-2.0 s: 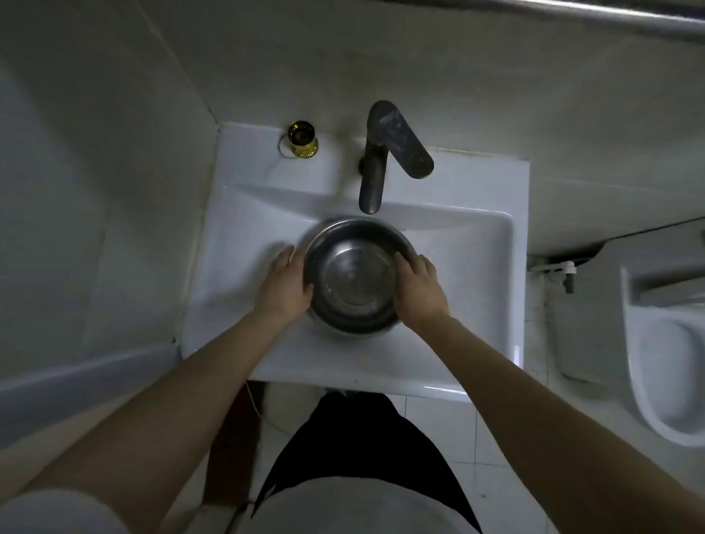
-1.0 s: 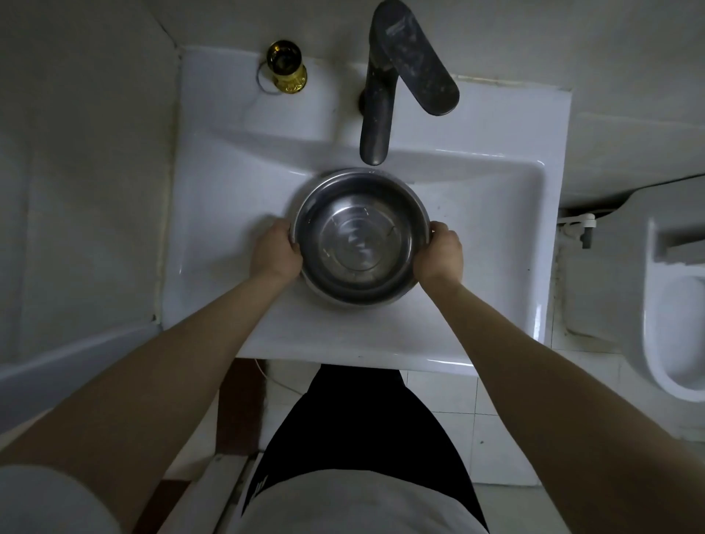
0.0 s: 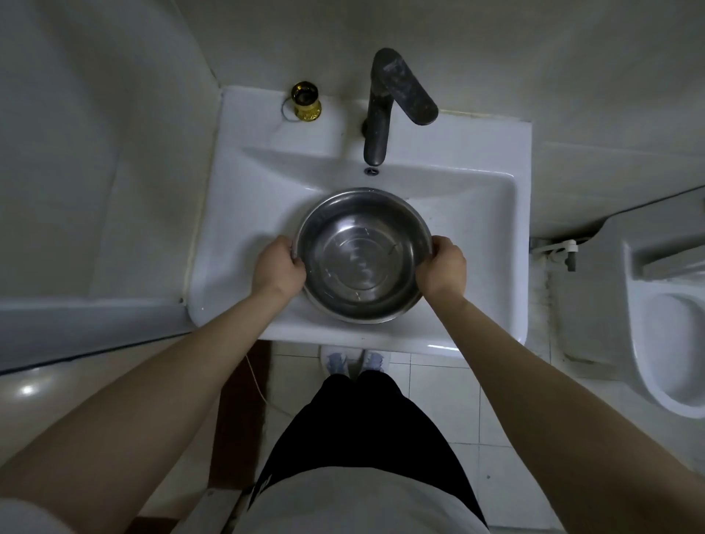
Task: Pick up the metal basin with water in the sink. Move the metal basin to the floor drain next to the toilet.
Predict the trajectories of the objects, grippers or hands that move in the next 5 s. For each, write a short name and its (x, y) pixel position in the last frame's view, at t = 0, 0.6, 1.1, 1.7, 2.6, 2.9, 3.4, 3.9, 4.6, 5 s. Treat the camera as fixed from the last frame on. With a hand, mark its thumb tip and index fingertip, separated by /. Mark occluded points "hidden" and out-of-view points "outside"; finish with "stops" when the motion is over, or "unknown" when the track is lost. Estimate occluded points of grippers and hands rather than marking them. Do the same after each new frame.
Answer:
round stainless steel basin: (362, 255) (365, 267) (373, 251) (399, 191) (564, 187) (665, 224) outside outside outside outside
left hand: (294, 259)/(297, 256) (294, 265)/(293, 256) (287, 238)/(283, 230) (270, 152)/(281, 138) (399, 139)/(408, 99) (517, 194)/(516, 163) (662, 256)/(660, 223) (687, 246)/outside outside outside
right hand: (426, 254)/(424, 245) (442, 269)/(438, 251) (475, 249)/(463, 232) (545, 199)/(525, 177) outside outside outside outside outside outside

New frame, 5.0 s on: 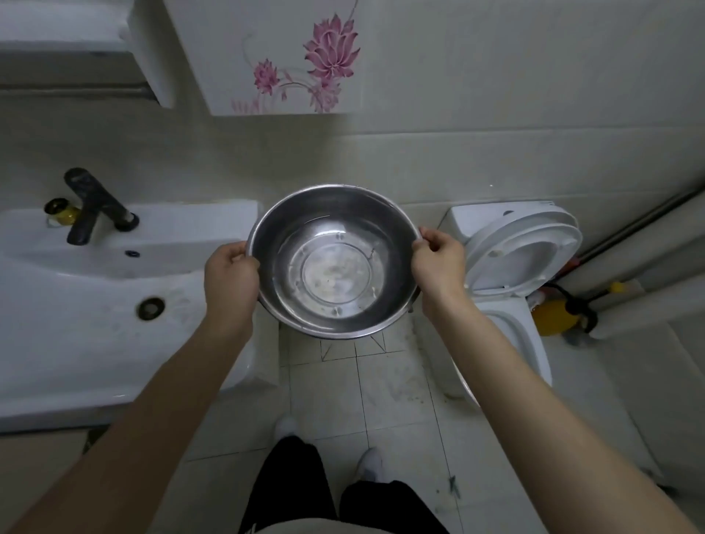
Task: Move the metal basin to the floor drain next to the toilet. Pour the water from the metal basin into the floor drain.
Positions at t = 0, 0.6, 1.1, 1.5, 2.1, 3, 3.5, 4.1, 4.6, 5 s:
round stainless steel basin: (335, 261) (359, 274) (365, 292) (366, 306) (361, 319) (366, 327) (370, 332) stops
left hand: (254, 270)/(263, 250) (295, 277)/(299, 256) (317, 294)/(320, 276) (328, 307)/(329, 293) (330, 318)/(332, 308) (336, 325)/(337, 318) (342, 333)/(341, 328) (343, 332)/(341, 327) (346, 333)/(345, 329) (347, 333)/(347, 332)
right hand: (420, 242)/(407, 232) (434, 264)/(425, 257) (423, 286)/(419, 278) (412, 302)/(409, 295) (400, 319)/(399, 312) (399, 323)/(393, 320) stops

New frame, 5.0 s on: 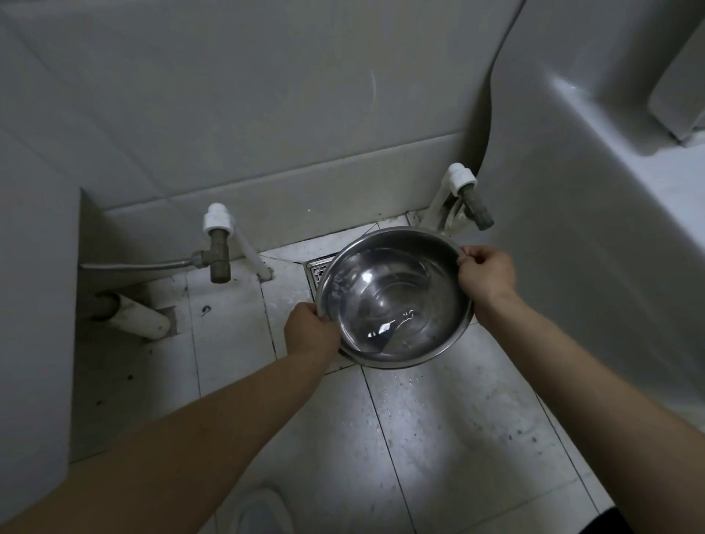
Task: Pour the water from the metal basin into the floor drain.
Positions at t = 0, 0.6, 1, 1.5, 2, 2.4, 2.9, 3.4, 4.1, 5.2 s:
round stainless steel basin: (394, 297) (396, 291) (396, 291) (398, 289) (397, 289) (395, 288) (397, 287) (397, 285) stops
right hand: (467, 257)/(451, 260) (467, 249)/(455, 247) (465, 248)/(450, 248) (466, 242)/(455, 242) (464, 241)/(452, 245) (463, 241)/(450, 245) (463, 236)/(453, 236) (464, 236)/(456, 233) (464, 232)/(455, 230) (460, 230)/(451, 231)

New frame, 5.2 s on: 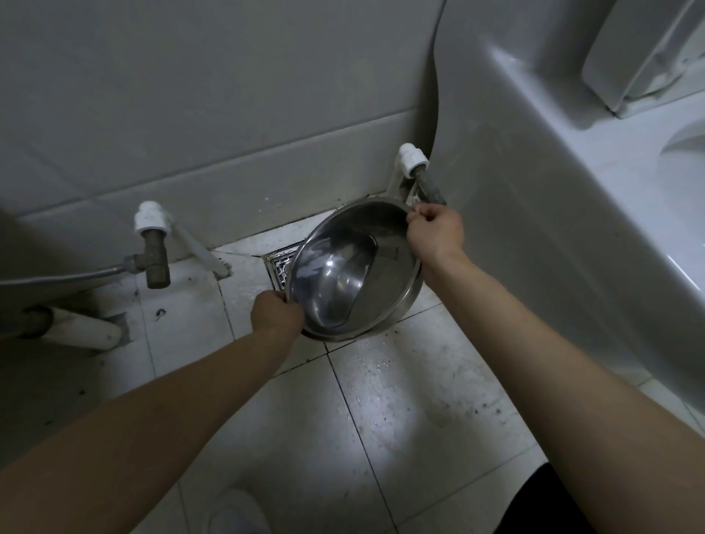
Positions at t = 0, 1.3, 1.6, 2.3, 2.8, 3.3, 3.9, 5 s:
right hand: (414, 214)/(405, 215) (411, 213)/(404, 211) (413, 212)/(406, 212) (412, 213)/(405, 211) (409, 209)/(402, 209) (406, 206)/(399, 205) (404, 204)/(395, 204) (406, 200)/(397, 200)

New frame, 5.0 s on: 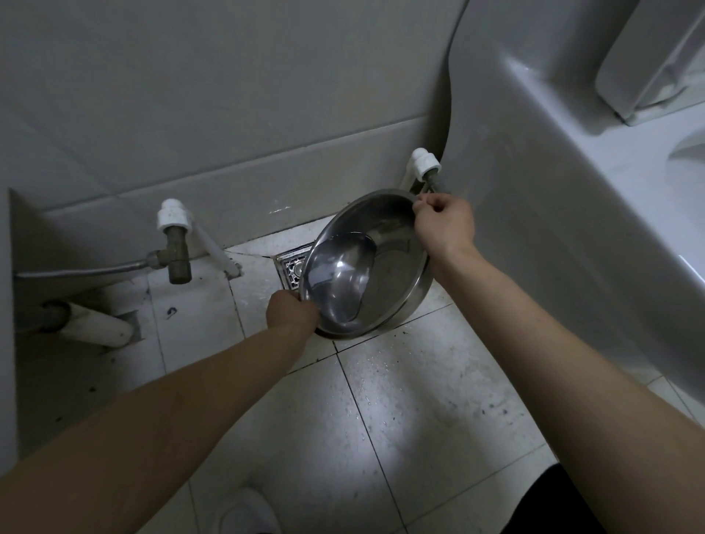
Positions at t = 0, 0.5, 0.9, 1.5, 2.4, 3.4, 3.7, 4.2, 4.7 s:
right hand: (421, 202)/(411, 202) (420, 200)/(409, 202) (419, 199)/(409, 196) (417, 197)/(407, 197) (413, 196)/(405, 200) (410, 193)/(401, 200) stops

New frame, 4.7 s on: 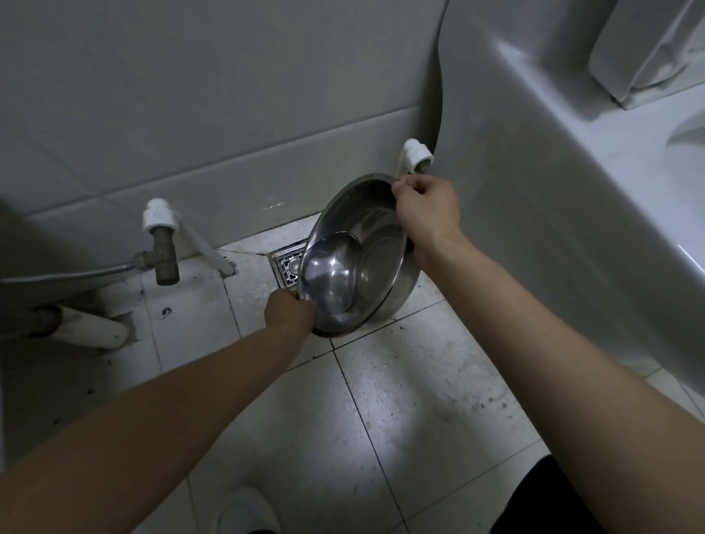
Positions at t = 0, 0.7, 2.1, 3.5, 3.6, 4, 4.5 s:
right hand: (401, 182)/(396, 195) (394, 180)/(392, 199) (393, 175)/(382, 182) (384, 173)/(374, 174) (384, 174)/(373, 177) (381, 171)/(368, 180) (381, 168)/(370, 173)

